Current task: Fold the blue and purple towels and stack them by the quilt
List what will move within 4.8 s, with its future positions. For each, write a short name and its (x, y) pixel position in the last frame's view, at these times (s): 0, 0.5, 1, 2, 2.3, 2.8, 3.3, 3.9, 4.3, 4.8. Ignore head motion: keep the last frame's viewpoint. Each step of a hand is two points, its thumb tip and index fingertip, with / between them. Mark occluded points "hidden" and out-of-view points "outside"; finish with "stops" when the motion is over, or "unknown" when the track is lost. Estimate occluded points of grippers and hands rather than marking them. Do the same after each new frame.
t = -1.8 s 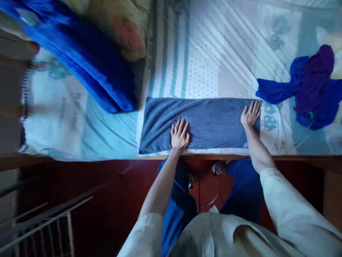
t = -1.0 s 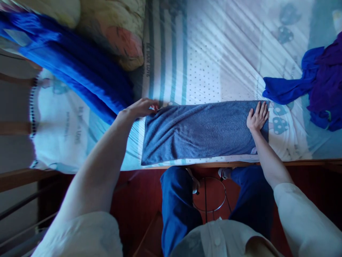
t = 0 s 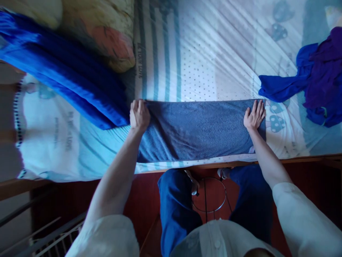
gray-blue towel: (201, 131) (199, 128) (199, 128) (199, 128) (199, 128) (199, 128) (199, 128) (199, 128) (195, 127) (194, 127)
left hand: (147, 106)/(148, 102) (153, 110)/(146, 100) (154, 145)/(148, 134) (155, 144)/(147, 133) (160, 147)/(151, 136) (212, 169)/(216, 157) (211, 157)/(214, 160) (211, 154)/(209, 158) (208, 153)/(208, 158) (206, 151)/(207, 155)
right hand: (249, 108)/(255, 99) (248, 108)/(255, 99) (248, 108)/(255, 99) (255, 139)/(255, 128) (255, 138)/(256, 127) (254, 137)/(251, 134) (208, 124)/(203, 118) (203, 103)/(201, 98) (204, 104)/(203, 99) (203, 104)/(203, 100)

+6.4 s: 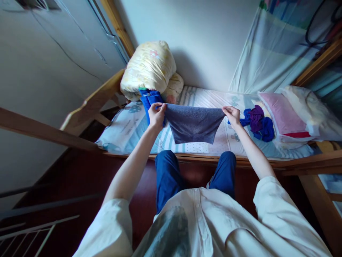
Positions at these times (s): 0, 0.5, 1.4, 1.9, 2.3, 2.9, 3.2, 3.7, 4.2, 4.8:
gray-blue towel: (194, 124) (196, 128) (199, 141) (199, 112) (198, 137) (198, 139) (198, 139) (198, 142) (198, 144) (197, 146)
left hand: (166, 101)/(162, 105) (169, 106)/(167, 106) (180, 119)/(177, 120) (176, 109)/(175, 108) (181, 147)/(181, 148) (180, 150)/(181, 150) (180, 153)/(182, 152) (180, 144)/(180, 143) (179, 144)/(178, 144) (180, 129)/(180, 129)
right hand: (221, 107)/(222, 107) (225, 115)/(226, 115) (222, 124)/(225, 124) (220, 117)/(221, 116) (213, 148)/(212, 148) (213, 153)/(212, 154) (209, 153)/(210, 155) (214, 139)/(214, 138) (212, 126)/(211, 124) (211, 128)/(211, 129)

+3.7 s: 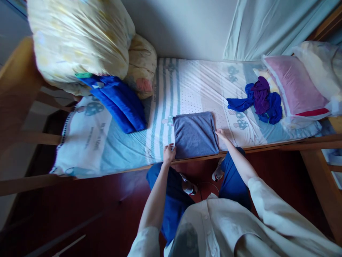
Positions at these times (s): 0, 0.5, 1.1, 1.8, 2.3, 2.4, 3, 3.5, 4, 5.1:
left hand: (175, 147)/(174, 144) (173, 145)/(173, 145) (170, 127)/(170, 125) (175, 115)/(177, 116) unknown
right hand: (215, 132)/(215, 130) (210, 114)/(209, 112) (208, 117)/(209, 117) (211, 114)/(211, 116) (210, 112)/(210, 113) (211, 114)/(211, 114) (211, 130)/(213, 132) (213, 139)/(214, 137) (218, 146)/(218, 147) (200, 129)/(201, 121)

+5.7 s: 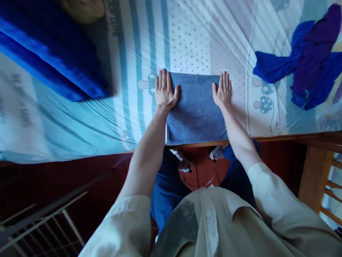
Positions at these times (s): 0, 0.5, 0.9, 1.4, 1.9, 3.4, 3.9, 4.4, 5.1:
gray-blue towel: (196, 107) (196, 107) (196, 107) (196, 107) (199, 108) (200, 108) (201, 115) (199, 111) (198, 110)
left hand: (178, 85)/(170, 71) (189, 111)/(182, 97) (198, 125)/(193, 112) (177, 135)/(169, 123) (173, 143)/(168, 134) unknown
right hand: (214, 83)/(220, 72) (209, 107)/(212, 94) (203, 122)/(205, 110) (218, 129)/(221, 118) (228, 137)/(230, 129) (227, 136)/(229, 137) (227, 142)/(227, 141) (226, 135)/(226, 132) (226, 126)/(226, 124)

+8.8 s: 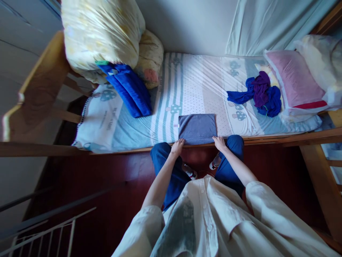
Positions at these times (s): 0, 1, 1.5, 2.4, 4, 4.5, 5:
left hand: (180, 145)/(186, 140) (179, 139)/(179, 139) (180, 140)/(179, 139) (186, 141)/(186, 134) (179, 138)/(180, 134) (178, 135)/(178, 135) (179, 135)/(178, 134)
right hand: (216, 140)/(211, 138) (215, 135)/(216, 137) (214, 136)/(216, 136) (211, 139)/(209, 133) (215, 135)/(213, 131) (213, 132)/(215, 134) (213, 132)/(214, 133)

